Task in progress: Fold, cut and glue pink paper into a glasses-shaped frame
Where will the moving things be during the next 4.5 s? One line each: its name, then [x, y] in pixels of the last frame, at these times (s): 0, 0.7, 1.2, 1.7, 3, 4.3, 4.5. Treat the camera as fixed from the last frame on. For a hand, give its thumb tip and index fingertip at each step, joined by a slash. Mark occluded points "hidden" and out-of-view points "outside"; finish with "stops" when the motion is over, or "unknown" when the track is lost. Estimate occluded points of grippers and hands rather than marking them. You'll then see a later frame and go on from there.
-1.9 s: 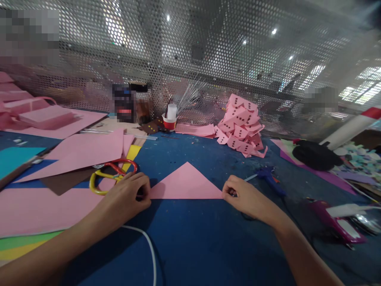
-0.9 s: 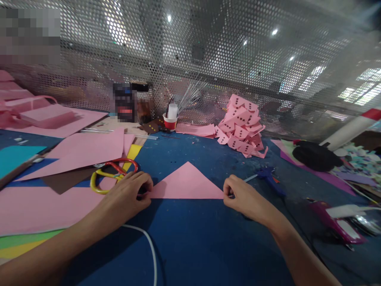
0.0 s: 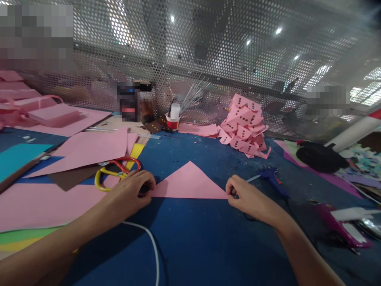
left hand: [146, 193]/[152, 189] [142, 193]/[152, 189] [138, 193]/[151, 189] [132, 190]/[151, 186] [176, 200]/[176, 199] [176, 197]/[173, 197] [177, 197]/[170, 195]
right hand: [234, 196]/[230, 195] [237, 197]/[231, 196] [236, 196]/[231, 196] [237, 196]/[231, 196] [206, 200]/[206, 199] stops

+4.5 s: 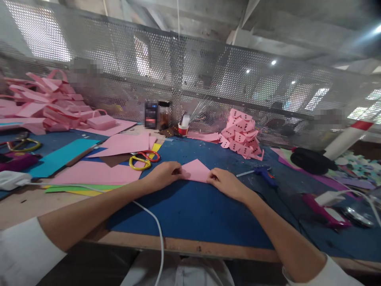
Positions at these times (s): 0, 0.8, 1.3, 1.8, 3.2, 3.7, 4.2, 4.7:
left hand: [186, 175]/[181, 176] [178, 174]/[176, 174] [175, 174]/[172, 174] [172, 174]/[168, 173] [172, 175]/[171, 173] [168, 173]/[172, 177] [169, 174]/[176, 177] [172, 174]/[182, 177]

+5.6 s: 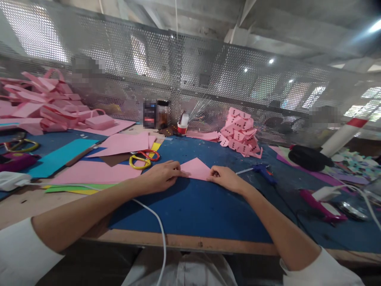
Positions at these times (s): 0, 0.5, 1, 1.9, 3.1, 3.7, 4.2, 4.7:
left hand: [175, 176]/[189, 176] [180, 179]/[192, 177] [184, 184]/[194, 179] [190, 186]/[197, 180] [198, 187]/[202, 180] [199, 188]/[204, 181] [200, 189]/[207, 180] [202, 190]/[207, 179]

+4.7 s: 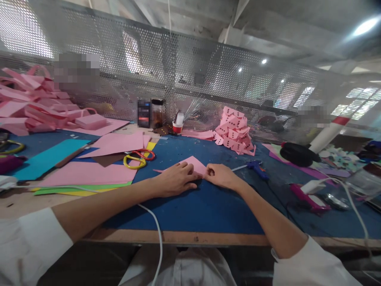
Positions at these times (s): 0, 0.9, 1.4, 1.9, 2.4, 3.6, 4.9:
right hand: [205, 175]/[208, 176] [210, 177]/[210, 177] [213, 177]/[210, 177] [214, 178]/[211, 178] [217, 178]/[211, 178] [220, 180]/[214, 178] [220, 179]/[215, 176]

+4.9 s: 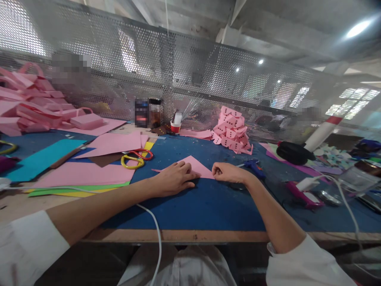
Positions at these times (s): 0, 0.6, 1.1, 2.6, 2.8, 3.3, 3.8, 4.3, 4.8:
left hand: [195, 186]/[201, 177] [195, 186]/[201, 177] [195, 186]/[201, 176] [195, 185]/[202, 176] [195, 185]/[202, 176] [195, 186]/[200, 177] [195, 186]/[200, 177] [191, 180]/[194, 178] [191, 173]/[190, 173]
right hand: [218, 178]/[214, 175] [221, 178]/[216, 177] [222, 179]/[217, 177] [225, 179]/[218, 177] [223, 177]/[218, 176] [203, 177]/[202, 176] [208, 176]/[202, 175] [202, 174]/[203, 175] [198, 175]/[203, 175]

